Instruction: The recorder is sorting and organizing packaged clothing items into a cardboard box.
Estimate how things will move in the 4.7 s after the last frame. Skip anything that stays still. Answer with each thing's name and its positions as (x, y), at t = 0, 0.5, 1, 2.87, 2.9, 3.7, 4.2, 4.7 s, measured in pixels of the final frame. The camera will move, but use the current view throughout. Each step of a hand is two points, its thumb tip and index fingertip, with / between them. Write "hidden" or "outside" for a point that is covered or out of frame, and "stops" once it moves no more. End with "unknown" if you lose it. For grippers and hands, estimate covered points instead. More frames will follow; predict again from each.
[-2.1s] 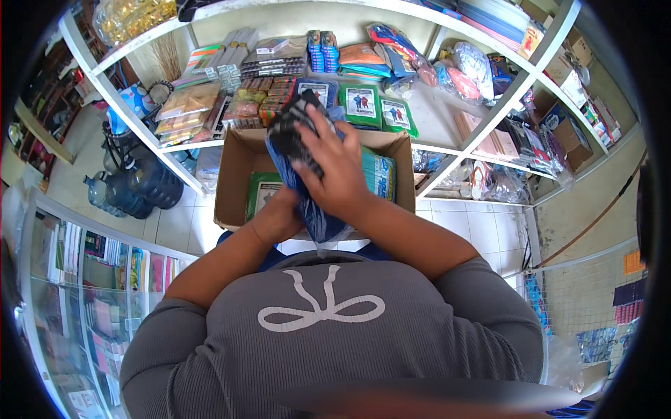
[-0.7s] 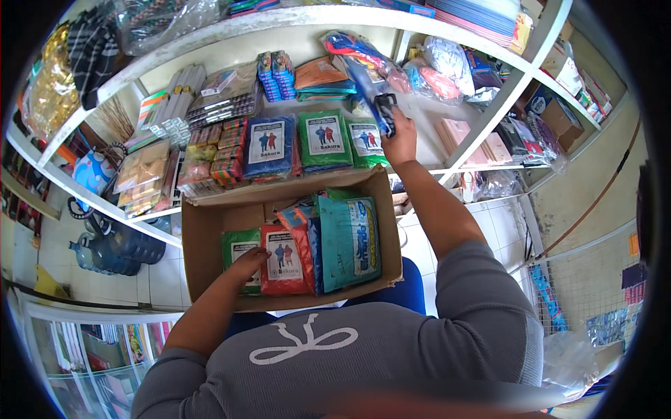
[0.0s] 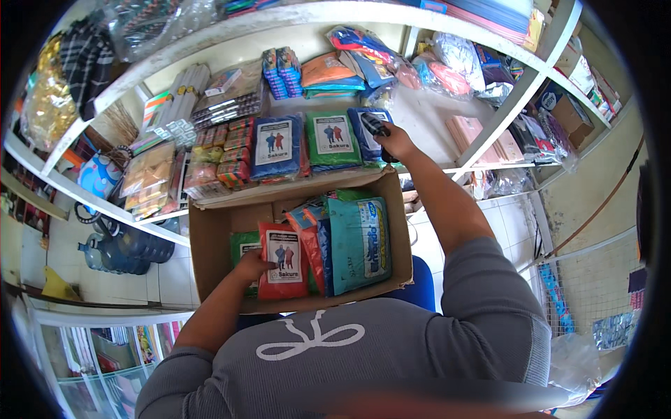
black checked cloth: (375, 128) (277, 233) (253, 267) (328, 267) (325, 273) (284, 267) (287, 265) (325, 233)
orange Sakura raincoat packet: (282, 260) (271, 258) (265, 291) (230, 256) (229, 258) (208, 243) (205, 255) (240, 257)
left hand: (277, 269)/(274, 258) (284, 277)/(266, 230) (277, 310)/(276, 264) (164, 279)/(201, 244) (164, 278)/(202, 243) (203, 269)/(244, 248) (196, 277)/(238, 253) (237, 288)/(239, 253)
right hand: (377, 143)/(382, 128) (295, 256)/(281, 211) (276, 293)/(250, 259) (320, 238)/(304, 231) (322, 241)/(299, 238) (295, 295)/(280, 276) (290, 294)/(286, 269) (315, 259)/(322, 231)

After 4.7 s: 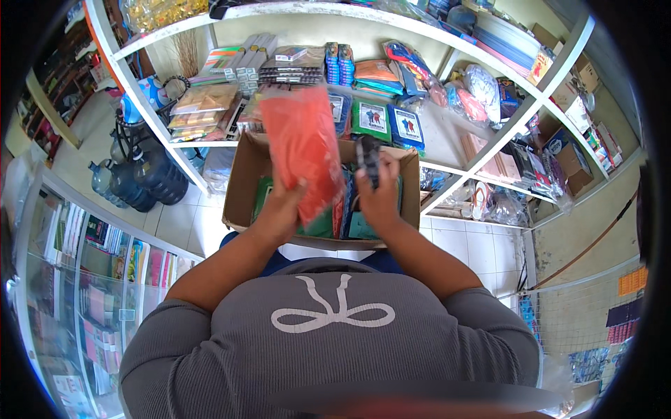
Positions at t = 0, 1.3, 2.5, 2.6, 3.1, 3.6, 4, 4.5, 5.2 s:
black checked cloth: (368, 158) (287, 183) (321, 153) (335, 157) (331, 152) (324, 167) (332, 172) (347, 222) (427, 148)
orange Sakura raincoat packet: (304, 152) (334, 163) (333, 170) (315, 175) (308, 161) (298, 157) (294, 161) (310, 173) (405, 127)
left hand: (296, 171)/(299, 154) (311, 206)/(322, 180) (330, 221)/(330, 169) (331, 222)/(328, 159) (285, 186)/(312, 153) (282, 177)/(311, 156) (257, 157)/(295, 146) (281, 165)/(291, 163) (294, 224)/(294, 223)
right hand: (355, 176)/(365, 158) (306, 205)/(295, 173) (315, 182)/(321, 147) (322, 174)/(332, 142) (319, 183)/(324, 151) (318, 197)/(325, 166) (326, 196)/(327, 170) (340, 192)/(333, 186) (414, 142)/(422, 147)

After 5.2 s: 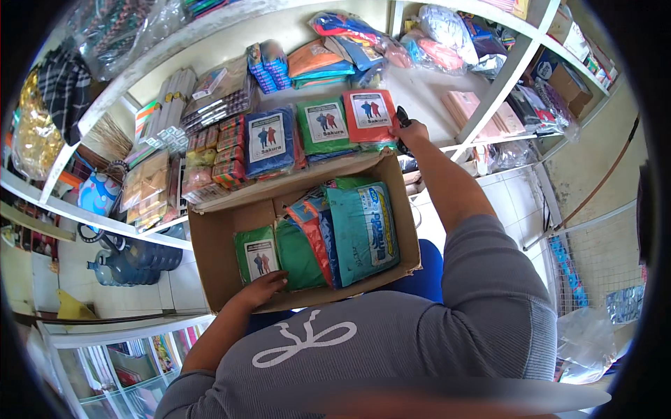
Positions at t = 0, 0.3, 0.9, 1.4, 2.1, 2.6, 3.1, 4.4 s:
black checked cloth: (404, 128) (412, 108) (359, 220) stops
blue Sakura raincoat packet: (366, 140) (366, 140) (366, 140) (366, 140) (366, 140) (366, 140) (366, 140) (325, 90)
orange Sakura raincoat packet: (369, 114) (369, 115) (370, 116) (364, 104) (322, 125) (329, 125) (324, 124) (330, 146)
green Sakura raincoat packet: hidden hidden hidden hidden (387, 142) (387, 142) (387, 142) (311, 122)
right hand: (386, 129)/(397, 129) (395, 123)/(412, 109) (377, 117)/(399, 111) (379, 98)/(381, 95) (328, 133)/(352, 117) (340, 123)/(356, 118) (316, 140)/(314, 119) (343, 104)/(346, 102)

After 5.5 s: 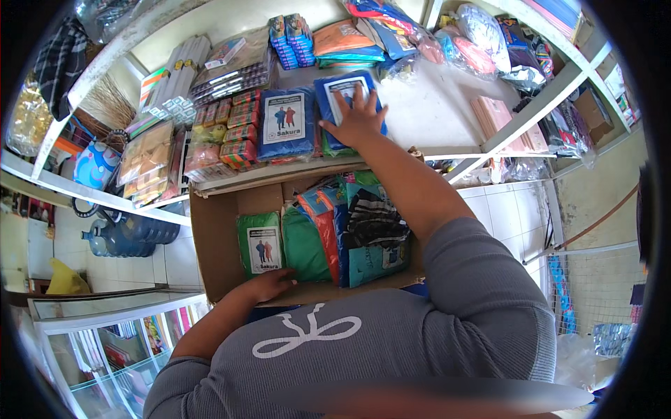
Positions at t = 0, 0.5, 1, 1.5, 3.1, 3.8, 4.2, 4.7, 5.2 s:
black checked cloth: (375, 221) (375, 221) (375, 221) (375, 221) (371, 240) (381, 242) (384, 241) (377, 240) (366, 229)
blue Sakura raincoat packet: (349, 102) (348, 101) (346, 101) (349, 106) (346, 117) stops
teal Elmondo raincoat packet: (377, 247) (377, 247) (377, 247) (377, 247) (377, 247) (377, 247) (377, 247) (377, 247) (355, 238)
blue and orange raincoat packets: (335, 245) (335, 245) (335, 245) (335, 245) (335, 245) (344, 240) (314, 229) (254, 243) (254, 243)
left hand: (296, 284)/(294, 272) (297, 285)/(296, 274) (297, 287)/(297, 276) (299, 289)/(300, 277) (302, 282)/(299, 267) (358, 252)/(348, 237) (296, 230)/(301, 222) (302, 247)/(297, 229) (338, 225)/(340, 221)

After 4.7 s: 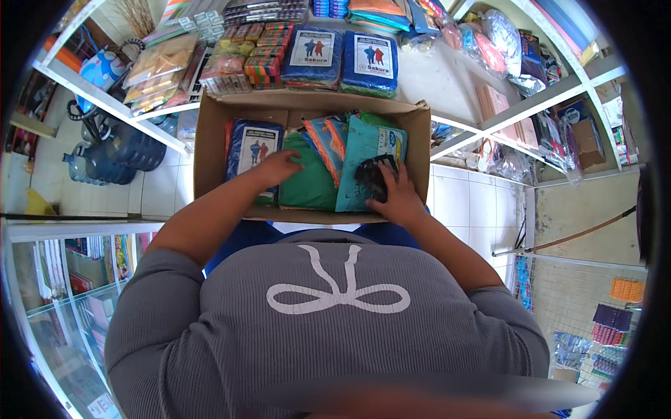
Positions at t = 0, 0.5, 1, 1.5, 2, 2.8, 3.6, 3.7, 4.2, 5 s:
black checked cloth: (374, 176) (364, 166) (313, 164) (358, 185) (365, 176) (308, 169) (376, 180) (374, 181) (307, 167) (376, 187)
teal Elmondo raincoat packet: (370, 157) (362, 160) (285, 160) (255, 158) (200, 136) (218, 135) (217, 133) (219, 130) (218, 133) (387, 172)
green Sakura raincoat packet: (372, 117) (372, 117) (372, 117) (340, 151) (310, 149) (274, 148) (263, 200) stops
orange Sakura raincoat packet: hidden hidden hidden (385, 157) (363, 187) (281, 186) (339, 172) (338, 172) (291, 185) (295, 190)
colorful poncho packets: (328, 141) (328, 141) (328, 141) (328, 141) (328, 141) (328, 141) (328, 141) (328, 141) (301, 136) (296, 164)
left hand: (299, 171)/(296, 156) (337, 159)/(337, 158) (260, 142)/(289, 150) (233, 158)/(226, 139) (173, 145)/(170, 129) (191, 143)/(190, 135) (193, 144)/(193, 135) (193, 143)/(194, 135) (193, 141)/(192, 134) (261, 162)/(256, 140)
right hand: (373, 203)/(385, 164) (361, 181)/(380, 145) (323, 178)/(321, 137) (355, 176)/(350, 162) (366, 156)/(383, 145) (306, 148)/(317, 129) (371, 162)/(366, 167) (368, 163)/(364, 165) (306, 184)/(306, 145) (380, 215)/(383, 175)

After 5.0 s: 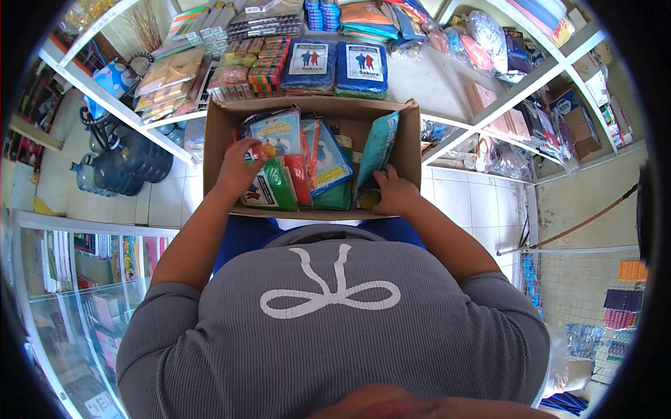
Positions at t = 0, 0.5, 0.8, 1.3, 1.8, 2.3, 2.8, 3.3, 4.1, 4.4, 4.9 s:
black checked cloth: (373, 183) (368, 191) (363, 199) (371, 208) (367, 205) (372, 210) (298, 128) (331, 129) (311, 158) (311, 144) (342, 169)
teal Elmondo raincoat packet: (376, 152) (382, 164) stops
green Sakura raincoat packet: (268, 186) (268, 186) (268, 186) (268, 186) (265, 203) (226, 152) (299, 209) (317, 217) (296, 210) (306, 230) (241, 173)
left hand: (265, 161)/(259, 141) (241, 192)/(238, 176) (248, 201)/(246, 188) (259, 224)/(249, 223) (254, 197)/(242, 160) (231, 159)/(230, 147) (300, 185)/(291, 122) (298, 211)/(294, 138) (315, 221)/(300, 144) (301, 199)/(304, 158) (176, 135)/(215, 102)
right hand: (379, 209)/(379, 171) (376, 202)/(379, 178) (374, 213)/(375, 200) (380, 224)/(380, 209) (376, 220)/(376, 201) (386, 221)/(371, 201) (318, 160)/(312, 107) (323, 159)/(309, 105) (313, 196)/(295, 149) (301, 189)/(293, 145) (344, 162)/(333, 135)

